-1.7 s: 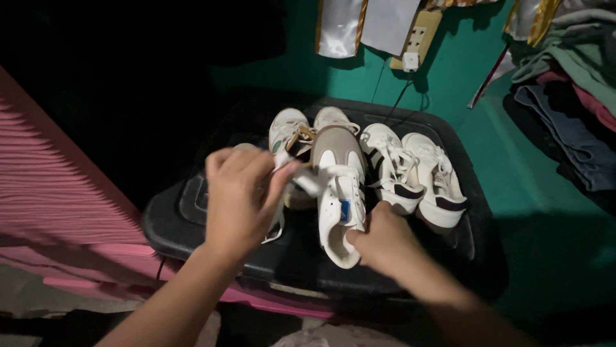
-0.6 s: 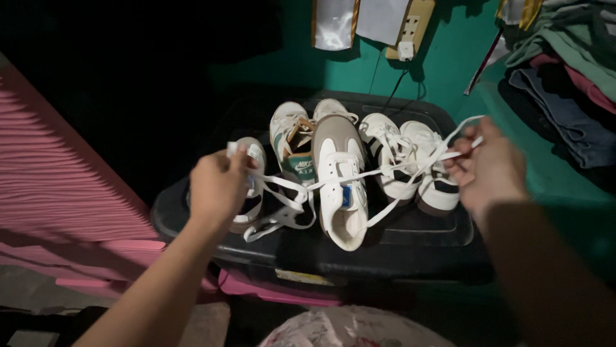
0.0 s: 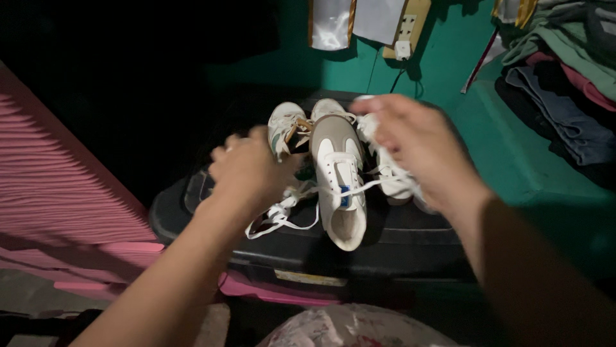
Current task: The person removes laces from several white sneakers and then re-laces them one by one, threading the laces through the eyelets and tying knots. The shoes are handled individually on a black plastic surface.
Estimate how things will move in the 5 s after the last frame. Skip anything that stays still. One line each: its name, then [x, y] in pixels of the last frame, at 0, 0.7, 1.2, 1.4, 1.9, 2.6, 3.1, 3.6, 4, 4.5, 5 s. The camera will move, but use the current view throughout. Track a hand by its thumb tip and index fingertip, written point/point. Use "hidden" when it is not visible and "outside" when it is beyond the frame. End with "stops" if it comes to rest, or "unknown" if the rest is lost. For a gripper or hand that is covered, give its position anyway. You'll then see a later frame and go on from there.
white shoelace: [371, 184] [374, 179] [372, 218] [426, 193] [402, 229] [360, 192] [352, 174] [368, 164] [361, 169] [382, 148] [409, 192]
left hand: [296, 163]/[264, 136] [303, 115]/[309, 148] [365, 130]/[356, 143] [329, 206]/[321, 198] [280, 230]/[279, 225] [311, 244]/[307, 240] [342, 187]/[337, 195] [287, 147]/[286, 181] [345, 168]/[334, 181] [319, 167]/[312, 197] [327, 177]/[317, 190]
right hand: [377, 110]/[359, 110] [436, 121]/[428, 137] [389, 150]/[380, 151] [524, 44]/[507, 78] [514, 75]/[491, 95] [372, 194]/[375, 209] [358, 172]/[356, 185] [433, 158]/[438, 169] [355, 166]/[349, 161] [446, 123]/[436, 129] [436, 141]/[425, 143]

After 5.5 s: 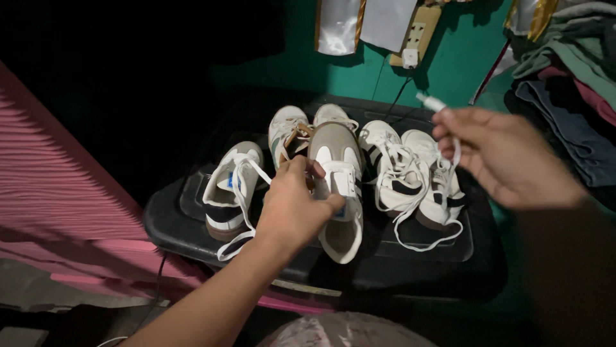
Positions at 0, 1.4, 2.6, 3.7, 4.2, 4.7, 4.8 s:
white shoelace: [419, 198] [359, 171] [355, 174] [351, 173] [351, 174] [353, 183] [353, 183]
left hand: [337, 203]/[314, 179] [345, 190]/[339, 182] [347, 189]/[340, 183] [349, 191]/[340, 186] [348, 190]/[340, 185] [344, 188]/[335, 182] [345, 186]/[336, 182]
right hand: [452, 118]/[437, 127] [357, 166]/[360, 164] [362, 167]/[359, 166] [364, 180]/[358, 166] [356, 174]/[354, 168] [358, 175]/[358, 177] [359, 176]/[359, 177]

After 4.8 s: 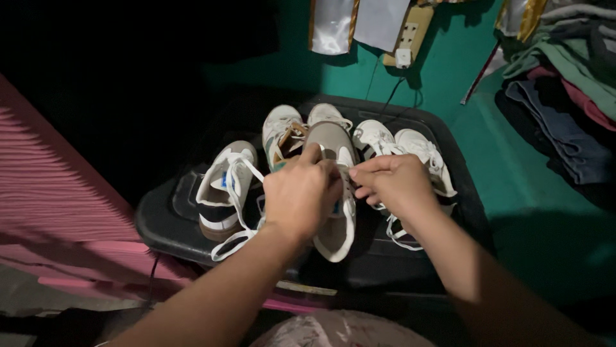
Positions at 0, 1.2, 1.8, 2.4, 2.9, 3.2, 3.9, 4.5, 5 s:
white shoelace: [347, 179] [355, 177] [351, 178] [316, 154] [322, 174] [372, 186] [347, 184] stops
left hand: [340, 182]/[331, 178] [331, 175]/[324, 176] [331, 184]/[321, 175] [121, 96]/[125, 94] [225, 102]/[241, 120] [371, 81]/[361, 93] [334, 193]/[306, 166] [331, 190]/[309, 171] [331, 195]/[312, 170]
right hand: [354, 173]/[354, 174] [345, 203]/[353, 177] [343, 190]/[356, 173] [351, 185]/[364, 179] [329, 192]/[356, 160] [395, 109]/[378, 110] [337, 174]/[340, 171] [337, 187]/[336, 181] [333, 183]/[335, 177]

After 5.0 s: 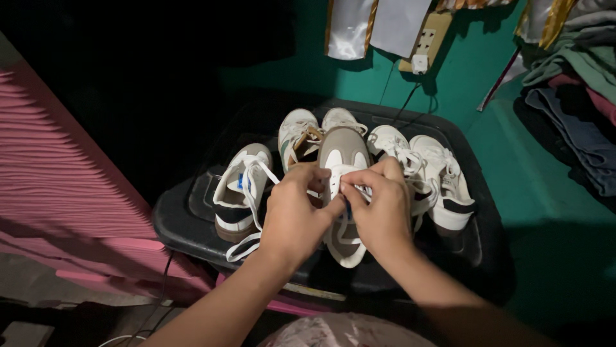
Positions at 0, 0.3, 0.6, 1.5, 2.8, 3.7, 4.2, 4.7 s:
white shoelace: [355, 189] [353, 189] [353, 189] [349, 182] [305, 165] [321, 169] [353, 173] [349, 172]
left hand: [342, 198]/[323, 173] [339, 197]/[325, 176] [340, 195]/[323, 179] [341, 198]/[327, 177] [131, 102]/[146, 110] [225, 138]/[241, 145] [330, 162]/[317, 175] [331, 172]/[329, 184]
right hand: [344, 187]/[346, 180] [344, 188]/[346, 181] [341, 186]/[343, 181] [344, 184]/[349, 179] [343, 205]/[361, 172] [381, 170]/[372, 192] [365, 180]/[364, 183] [372, 172]/[367, 188]

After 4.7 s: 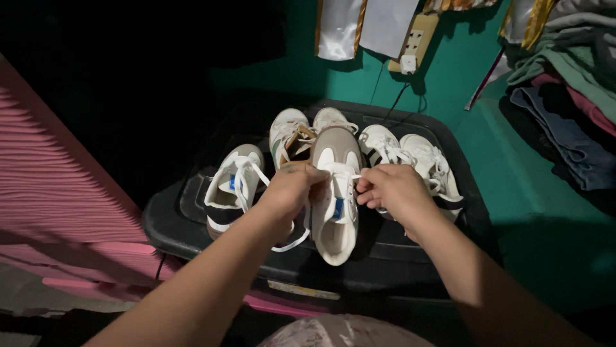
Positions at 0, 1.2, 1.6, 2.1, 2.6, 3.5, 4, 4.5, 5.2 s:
white shoelace: [342, 173] [369, 125] [333, 173] [370, 209] [333, 183] [352, 189] [362, 171] [385, 194] [346, 178]
left hand: [325, 173]/[322, 185] [350, 106]/[339, 140] [255, 174]/[259, 189] [358, 169]/[344, 190] [295, 167]/[292, 184] [344, 149]/[340, 175] [317, 184]/[302, 201] [340, 153]/[332, 166] [266, 152]/[253, 180]
right hand: [365, 173]/[360, 188] [391, 103]/[391, 137] [460, 137]/[461, 161] [363, 189]/[360, 199] [441, 153]/[447, 174] [357, 181]/[345, 185] [473, 101]/[472, 141] [435, 118]/[449, 124] [418, 185]/[425, 197]

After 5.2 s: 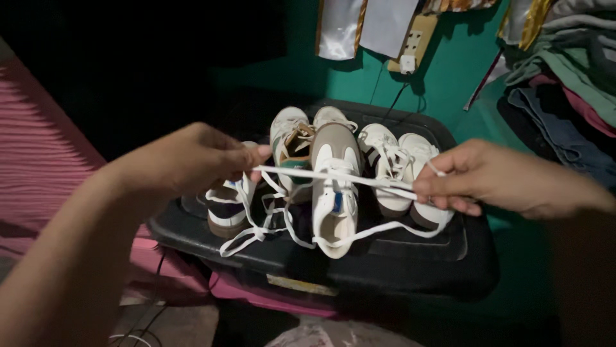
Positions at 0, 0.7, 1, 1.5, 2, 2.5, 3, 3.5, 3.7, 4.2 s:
white shoelace: [346, 179] [374, 204] [376, 202] [362, 194] [343, 196] [339, 193] [343, 197] [349, 199] [346, 201] [337, 196]
left hand: [267, 153]/[254, 181] [374, 156]/[365, 142] [321, 137]/[315, 161] [323, 166]/[315, 168] [314, 163]/[317, 172] [312, 162]/[310, 179] [320, 171]/[321, 183] [327, 157]/[324, 178] [323, 164]/[326, 181] [288, 152]/[301, 170]
right hand: [418, 186]/[424, 199] [376, 175]/[370, 177] [399, 155]/[392, 175] [359, 146]/[349, 164] [331, 157]/[340, 175] [334, 183]/[363, 197] [363, 168]/[366, 184] [343, 150]/[361, 172] [321, 161]/[354, 166] [327, 167]/[354, 163]

